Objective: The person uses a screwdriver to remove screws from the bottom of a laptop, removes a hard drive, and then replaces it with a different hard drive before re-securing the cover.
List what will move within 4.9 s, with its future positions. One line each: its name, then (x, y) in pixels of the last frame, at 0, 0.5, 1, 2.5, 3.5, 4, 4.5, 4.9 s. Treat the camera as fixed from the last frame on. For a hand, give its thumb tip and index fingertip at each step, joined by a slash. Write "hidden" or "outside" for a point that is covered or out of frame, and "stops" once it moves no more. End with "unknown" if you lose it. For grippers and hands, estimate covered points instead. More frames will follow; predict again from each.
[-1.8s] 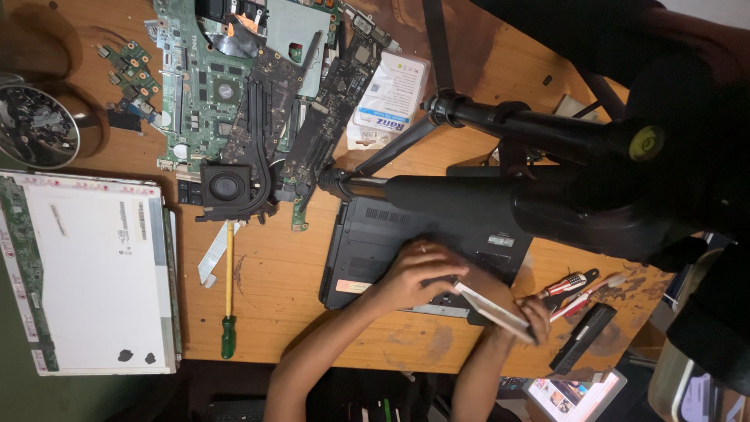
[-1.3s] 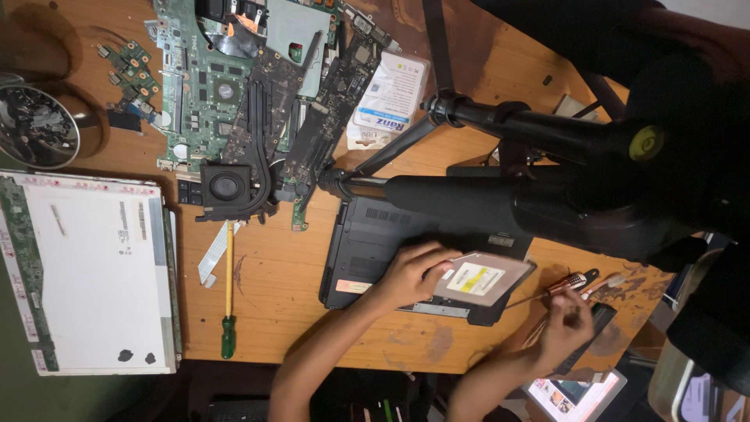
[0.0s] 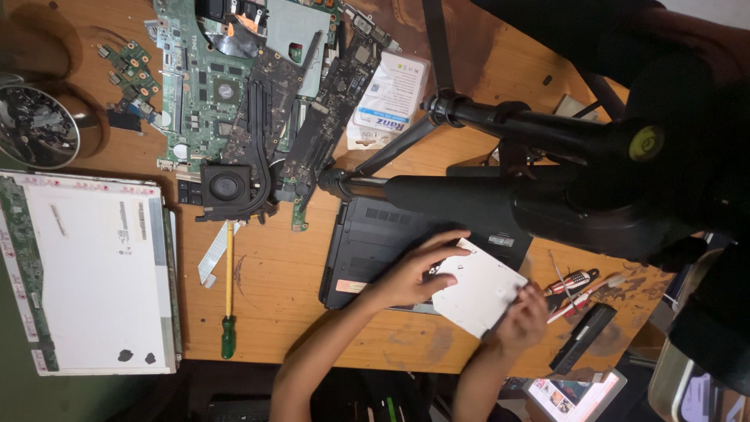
silver optical drive: (478, 288) (479, 277) (488, 283) (551, 269) (546, 267) stops
red, white and black screwdriver: (568, 284) (568, 284) (568, 284) hidden hidden hidden (594, 284) (601, 333)
left hand: (453, 283)/(469, 254) (451, 277)/(465, 261) (460, 292)/(485, 266) (452, 290)/(470, 262) (452, 291)/(471, 263) (453, 293)/(470, 263) (373, 261)/(373, 251) (369, 255)/(369, 259)
right hand: (512, 297)/(512, 297) (553, 289)/(543, 282) (500, 298)/(510, 280) (571, 277)/(584, 259) (560, 274)/(580, 262) (590, 297)/(600, 293) (575, 285)/(606, 286) (555, 328)/(573, 328)

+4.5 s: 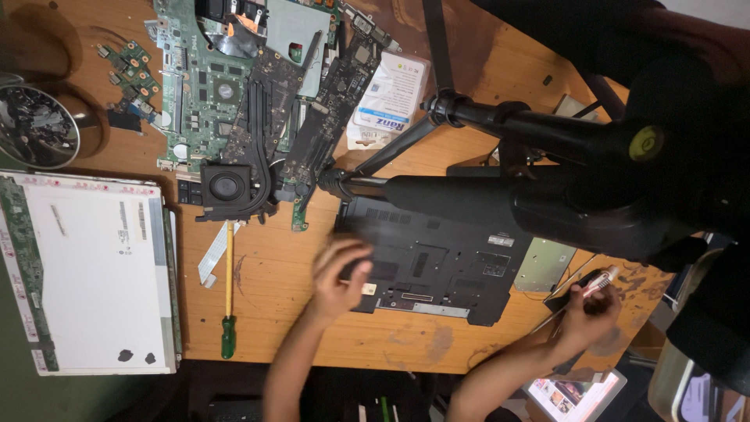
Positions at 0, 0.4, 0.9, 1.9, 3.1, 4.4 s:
red, white and black screwdriver: (594, 285) (601, 334) (505, 334) (502, 295) (470, 275) (466, 277)
right hand: (576, 285)/(607, 286) (555, 328)/(574, 328) (473, 314)/(465, 301) (465, 267)/(467, 257) (442, 236)/(443, 237) (446, 247)/(448, 240)

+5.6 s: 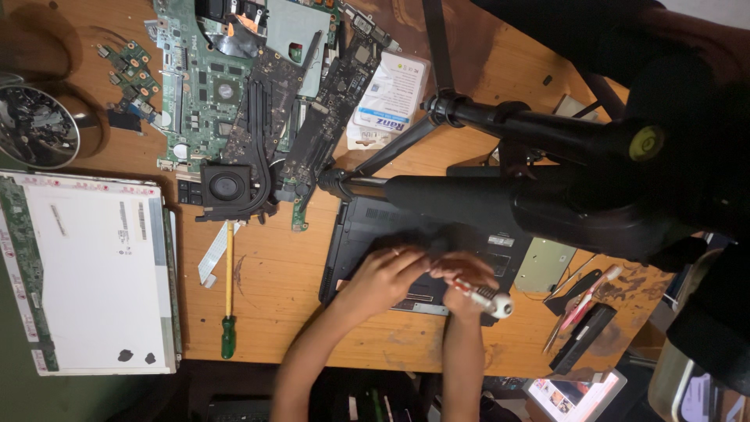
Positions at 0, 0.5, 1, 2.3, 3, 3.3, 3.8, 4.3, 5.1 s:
red, white and black screwdriver: (480, 297) (477, 303) (473, 308) (464, 322) (456, 319) (457, 308) (446, 316) (448, 318) (456, 317)
left hand: (413, 266)/(426, 261) (415, 266)/(428, 258) (419, 267)/(422, 260) (413, 268)/(425, 261) (421, 262)/(413, 256) (418, 264)/(416, 257) (420, 265)/(417, 254) (420, 263)/(411, 257) (420, 261)/(410, 258)
right hand: (459, 274)/(445, 271) (448, 282)/(444, 274) (440, 286)/(440, 275) (448, 308)/(454, 295) (423, 293)/(430, 284) (430, 285)/(431, 274) (419, 283)/(425, 279) (417, 283)/(425, 278) (423, 293)/(426, 278)

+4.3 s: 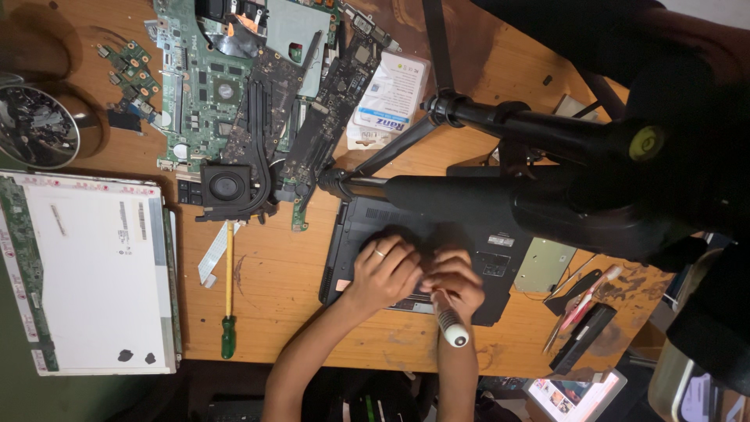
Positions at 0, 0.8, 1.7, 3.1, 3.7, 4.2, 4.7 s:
red, white and black screwdriver: (448, 319) (456, 318) (452, 309) (480, 302) (555, 297) (588, 291) (588, 288)
left hand: (420, 263)/(411, 258) (420, 262)/(410, 259) (420, 263)/(411, 260) (396, 257)/(406, 248) (374, 234)/(376, 227) (420, 236)/(421, 222) (427, 229)/(419, 219)
right hand: (417, 284)/(425, 279) (423, 293)/(426, 279) (420, 287)/(427, 274) (442, 284)/(449, 277) (527, 325)/(533, 325) (569, 299)/(575, 302) (569, 300)/(575, 299)

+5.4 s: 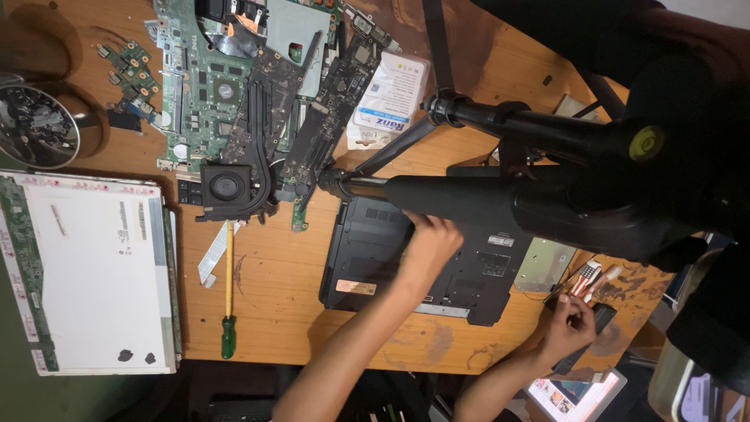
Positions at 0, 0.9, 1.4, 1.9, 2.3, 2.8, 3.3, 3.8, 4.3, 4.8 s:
red, white and black screwdriver: (584, 281) (578, 277) (570, 274) stops
black plastic drive cover: (383, 220) (305, 280) (285, 269) stops
left hand: (436, 230)/(432, 224) (283, 312)/(281, 313) (284, 302)/(276, 298) (401, 239)/(356, 205) (401, 234)/(337, 199) (399, 229)/(342, 204) (364, 221)/(341, 197) (378, 223)/(340, 197) stops
right hand: (564, 297)/(570, 297) (560, 294)/(567, 293) (555, 292)/(562, 291) (561, 293)/(568, 292) (520, 300)/(518, 305) (404, 226)/(414, 229) (391, 226)/(414, 226) (395, 219)/(400, 226) (387, 218)/(394, 228) (394, 219)/(396, 228)

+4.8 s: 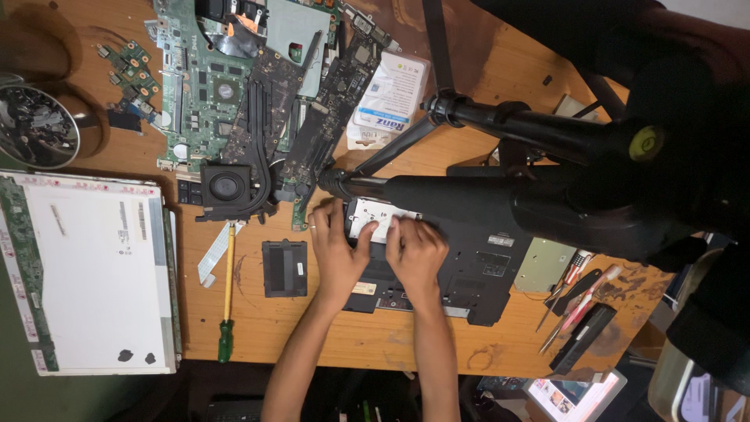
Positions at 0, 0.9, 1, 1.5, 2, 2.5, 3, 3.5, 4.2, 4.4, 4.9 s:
silver hard drive: (383, 222) (383, 222) (383, 222) (385, 222) (388, 223) (491, 255) (500, 253) (488, 256) (487, 262) (485, 263) (440, 264)
left hand: (374, 222)/(342, 197) (378, 222)/(343, 196) (380, 222)/(343, 195) (386, 222)/(350, 200) (385, 227)/(348, 196) (356, 234)/(345, 197) (342, 223)/(344, 201) stops
right hand: (395, 218)/(397, 227) (397, 216)/(399, 225) (397, 216)/(399, 225) (400, 218)/(402, 226) (408, 223)/(413, 240) (497, 246)/(470, 241) (494, 236)/(476, 246) (492, 243)/(468, 259) (476, 252)/(463, 262) (494, 250)/(466, 253) (432, 246)/(427, 255)

